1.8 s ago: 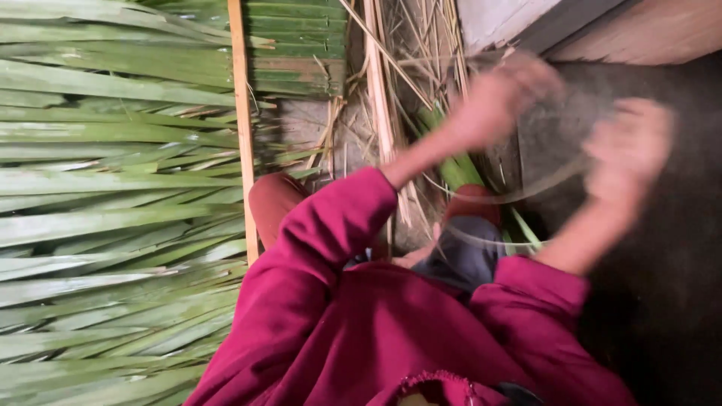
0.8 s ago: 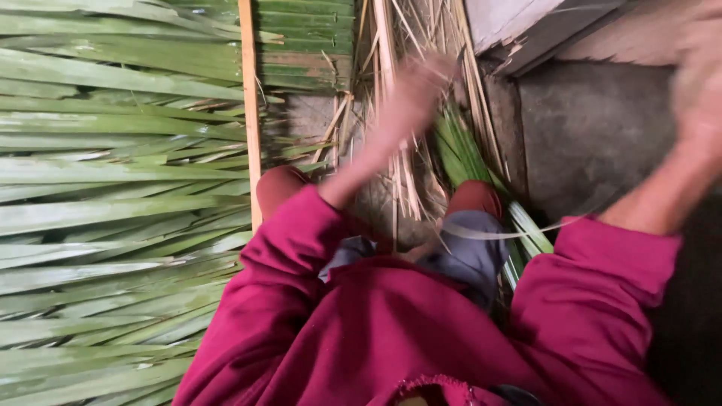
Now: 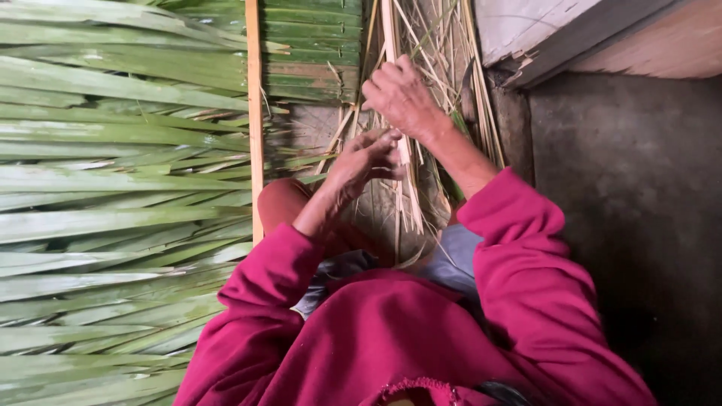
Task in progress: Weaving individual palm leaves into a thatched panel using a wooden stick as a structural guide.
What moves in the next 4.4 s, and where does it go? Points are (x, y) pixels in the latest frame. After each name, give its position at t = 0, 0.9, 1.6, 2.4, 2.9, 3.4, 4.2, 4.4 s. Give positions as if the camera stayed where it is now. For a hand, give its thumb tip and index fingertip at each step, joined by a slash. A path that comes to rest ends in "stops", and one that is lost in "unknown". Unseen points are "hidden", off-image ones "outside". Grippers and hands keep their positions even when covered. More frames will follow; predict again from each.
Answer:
long flat wooden slat: (256, 118) (256, 118) (256, 118) (256, 118) (256, 118) (256, 118) (256, 118) (229, 30)
thin flexible pale binding strip: (420, 250) hidden hidden hidden hidden (94, 62) hidden hidden
right hand: (365, 97)/(379, 91) (435, 76)/(439, 62) outside (393, 33)/(391, 24) (348, 57)/(352, 50) (354, 59)/(360, 48) (356, 63)/(363, 70) (357, 66)/(359, 69)

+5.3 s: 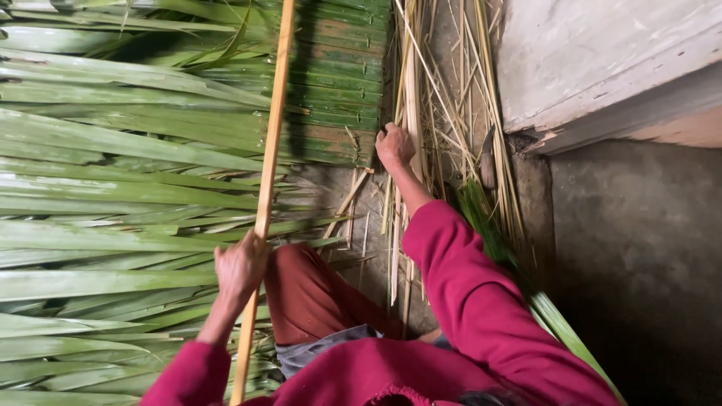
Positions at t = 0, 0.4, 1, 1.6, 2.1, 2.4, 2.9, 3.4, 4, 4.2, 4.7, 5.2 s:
long flat wooden slat: (266, 192) (272, 194) (272, 186) (279, 124) (268, 168) (263, 197) (250, 198) (257, 173) (265, 165) (264, 187) (262, 193) (263, 181)
thin straight leaf midrib: hidden hidden hidden hidden (377, 114) (382, 117) (400, 116) (410, 126) (442, 146) (414, 157) (419, 171) (373, 249)
left hand: (264, 246)/(257, 244) (249, 315)/(239, 309) (246, 387)/(229, 365) (291, 154)/(267, 135) (273, 191)/(259, 179) (268, 237)/(251, 221) (249, 243)/(240, 209) (262, 208)/(253, 170) (277, 176)/(266, 149) (275, 202)/(264, 171) (262, 219)/(252, 187) (378, 209)/(377, 213)
right hand: (382, 133)/(385, 132) (384, 128)/(385, 129) (410, 124)/(404, 123) (509, 118)/(529, 99) (382, 128)/(392, 136) (385, 121)/(393, 127) (404, 104)/(402, 104) (413, 116)/(409, 119) (429, 110)/(424, 107) (411, 137)/(413, 132) (403, 144)/(439, 132) (556, 187)/(556, 175)

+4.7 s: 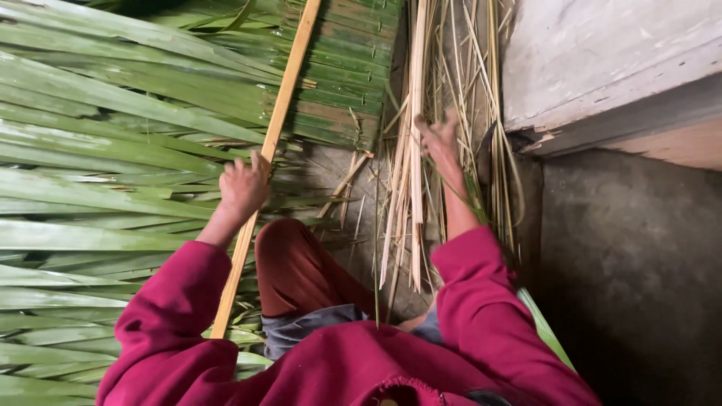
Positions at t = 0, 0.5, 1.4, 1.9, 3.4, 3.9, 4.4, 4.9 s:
long flat wooden slat: (269, 152) (271, 139) (271, 139) (279, 106) (343, 75) (305, 187) (315, 172) (311, 161)
thin straight leaf midrib: (423, 147) (371, 221) (373, 160) (368, 173) hidden (334, 60) (345, 35) (342, 41)
left hand: (265, 183)/(257, 150) (380, 182)/(378, 187) (369, 100)/(371, 90) (269, 148)/(265, 138) (343, 99)/(332, 83) (286, 238)/(268, 227) (305, 247)/(290, 247) (280, 274)/(265, 280)
right hand: (410, 116)/(444, 110) (554, 168)/(554, 157) (374, 194)/(367, 188) (371, 182)/(371, 179) (315, 144)/(318, 147) (319, 117)/(318, 129) (334, 73)/(332, 85) (327, 92)/(319, 106)

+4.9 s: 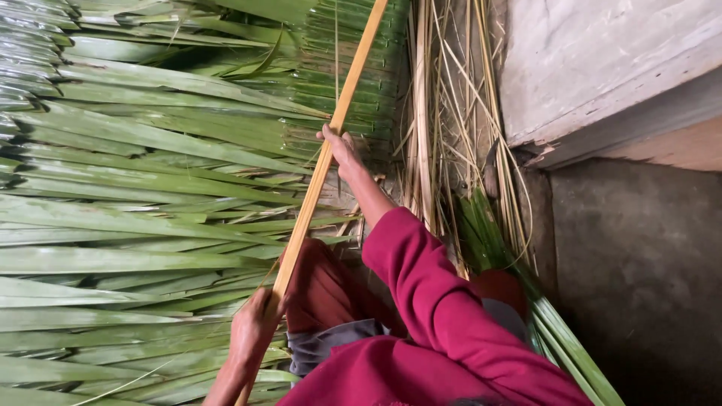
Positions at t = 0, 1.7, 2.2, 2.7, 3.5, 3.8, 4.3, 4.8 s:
long flat wooden slat: (312, 192) (274, 233) (268, 230) (293, 100) (256, 250) (260, 257) (282, 288) (298, 316)
thin straight leaf midrib: (337, 79) (298, 95) hidden hidden (344, 152) (344, 155) (342, 157) (349, 155)
right hand: (325, 126)/(320, 138) (294, 152)/(304, 157) (275, 199)/(299, 193) (269, 231)/(278, 233) (355, 191)/(350, 188) (359, 205)/(355, 193) (360, 208)/(356, 188) (362, 210)/(363, 194)

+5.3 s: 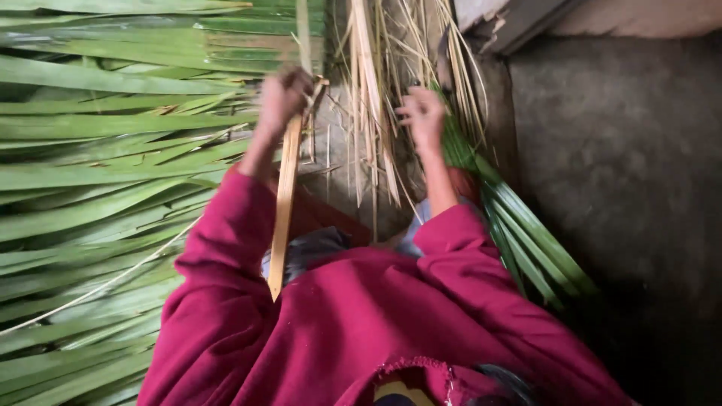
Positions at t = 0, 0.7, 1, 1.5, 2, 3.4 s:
thin straight leaf midrib: (303, 39) (259, 10) outside (259, 14) (246, 10) (246, 10)
long green palm leaf pair: hidden (471, 165) (472, 169) (477, 139) (451, 124) (408, 103)
left hand: (305, 81)/(311, 80) (277, 78)/(286, 87) (272, 46)/(278, 52) (270, 77)/(267, 72) (276, 55)/(259, 27) (332, 33)/(336, 33)
right hand: (410, 103)/(411, 91) (436, 144)/(457, 126) (440, 143)/(461, 127) (453, 110)/(480, 88) (426, 83)/(423, 58) (448, 146)/(461, 126)

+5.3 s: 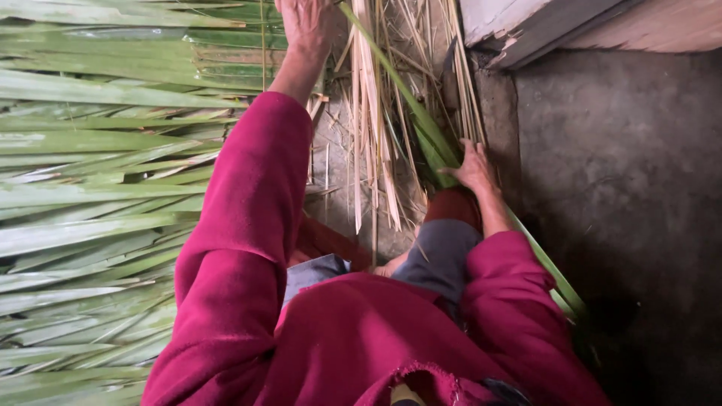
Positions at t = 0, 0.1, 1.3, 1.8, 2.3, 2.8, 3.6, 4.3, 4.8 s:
long green palm leaf pair: (446, 147) (447, 152) hidden hidden hidden (575, 247) (401, 124) (370, 99) (363, 94)
bundle of green palm leaves: (519, 231) (519, 231) (469, 96) (423, 114) (438, 143) stops
right hand: (444, 173)/(463, 140) (438, 182)/(462, 145) (454, 106)/(472, 87) (441, 92)/(435, 108) (485, 165)/(484, 166) (521, 150)/(514, 162) (356, 41)/(358, 46) (393, 107)/(391, 92) (397, 101)/(399, 75)

